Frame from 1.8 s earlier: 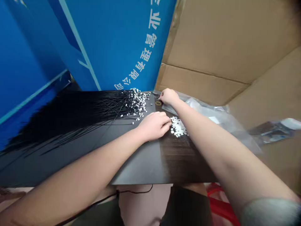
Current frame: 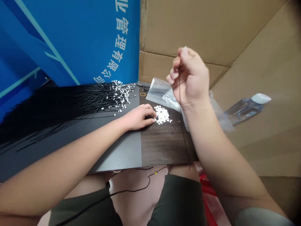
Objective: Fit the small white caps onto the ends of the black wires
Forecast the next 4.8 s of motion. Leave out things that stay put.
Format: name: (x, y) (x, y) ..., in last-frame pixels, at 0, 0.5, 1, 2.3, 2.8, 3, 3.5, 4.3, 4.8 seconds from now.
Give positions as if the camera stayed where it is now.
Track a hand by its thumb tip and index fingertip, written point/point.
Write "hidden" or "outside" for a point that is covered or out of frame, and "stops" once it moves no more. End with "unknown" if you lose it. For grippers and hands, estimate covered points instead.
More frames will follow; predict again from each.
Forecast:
thin black wire: (182, 119) (170, 130) (170, 133) (170, 134) (170, 135) (172, 138) (171, 134) (163, 138) (167, 141)
left hand: (154, 121)/(156, 120) (156, 119)/(156, 121) (153, 118)/(154, 119) (152, 119)/(149, 121) (150, 118)/(149, 118) (151, 121)/(151, 121) (152, 119)/(149, 120) (143, 98)/(140, 100) (145, 98)/(142, 103)
right hand: (181, 47)/(180, 53) (157, 76)/(158, 84) (156, 82)/(158, 89) (156, 81)/(156, 87) (156, 85)/(158, 90) (156, 86)/(158, 89) (156, 83)/(158, 89) (144, 96)/(147, 98) (144, 101)/(141, 101)

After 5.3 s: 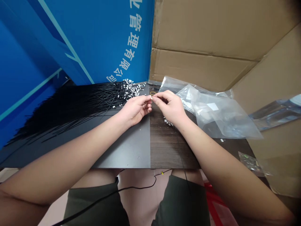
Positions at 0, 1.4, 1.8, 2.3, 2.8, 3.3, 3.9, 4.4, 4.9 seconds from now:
thin black wire: (179, 142) (175, 143) (174, 142) (171, 141) (172, 139) (166, 138) stops

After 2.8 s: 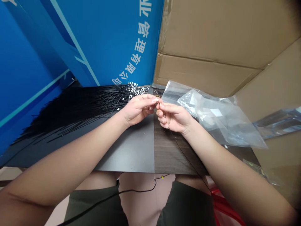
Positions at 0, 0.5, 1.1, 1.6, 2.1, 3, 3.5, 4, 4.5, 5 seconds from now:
thin black wire: (177, 144) (172, 142) (169, 145) (170, 143) (170, 144) (173, 144) (173, 143) (169, 142) (178, 143) (172, 142)

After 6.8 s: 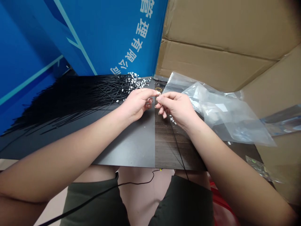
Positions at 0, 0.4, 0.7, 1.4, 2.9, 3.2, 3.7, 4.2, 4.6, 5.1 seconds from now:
thin black wire: (175, 137) (175, 138) (175, 138) (176, 138) (181, 140) (183, 142) (183, 142) (175, 141) (171, 144) (164, 146)
right hand: (156, 99)/(159, 101) (157, 100)/(158, 102) (157, 99)/(159, 102) (157, 98)/(158, 101) (158, 98)/(160, 100) (158, 98)/(160, 101) (159, 98)/(160, 101) (160, 94)/(159, 97) (162, 97)/(157, 97) (165, 93)/(163, 95)

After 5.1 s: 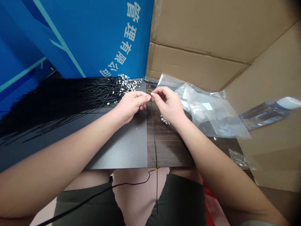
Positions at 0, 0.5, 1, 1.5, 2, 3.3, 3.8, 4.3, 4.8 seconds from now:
thin black wire: (155, 146) (155, 146) (155, 146) (154, 147) (152, 148) (135, 147) stops

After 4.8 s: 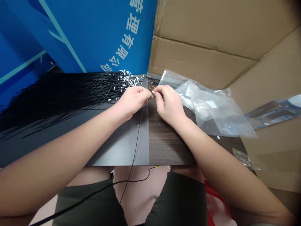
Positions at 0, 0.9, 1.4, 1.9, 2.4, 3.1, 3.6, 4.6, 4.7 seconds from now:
thin black wire: (136, 144) (134, 148) (135, 146) (134, 146) (134, 148) (133, 148) (133, 147) (130, 147) (130, 148)

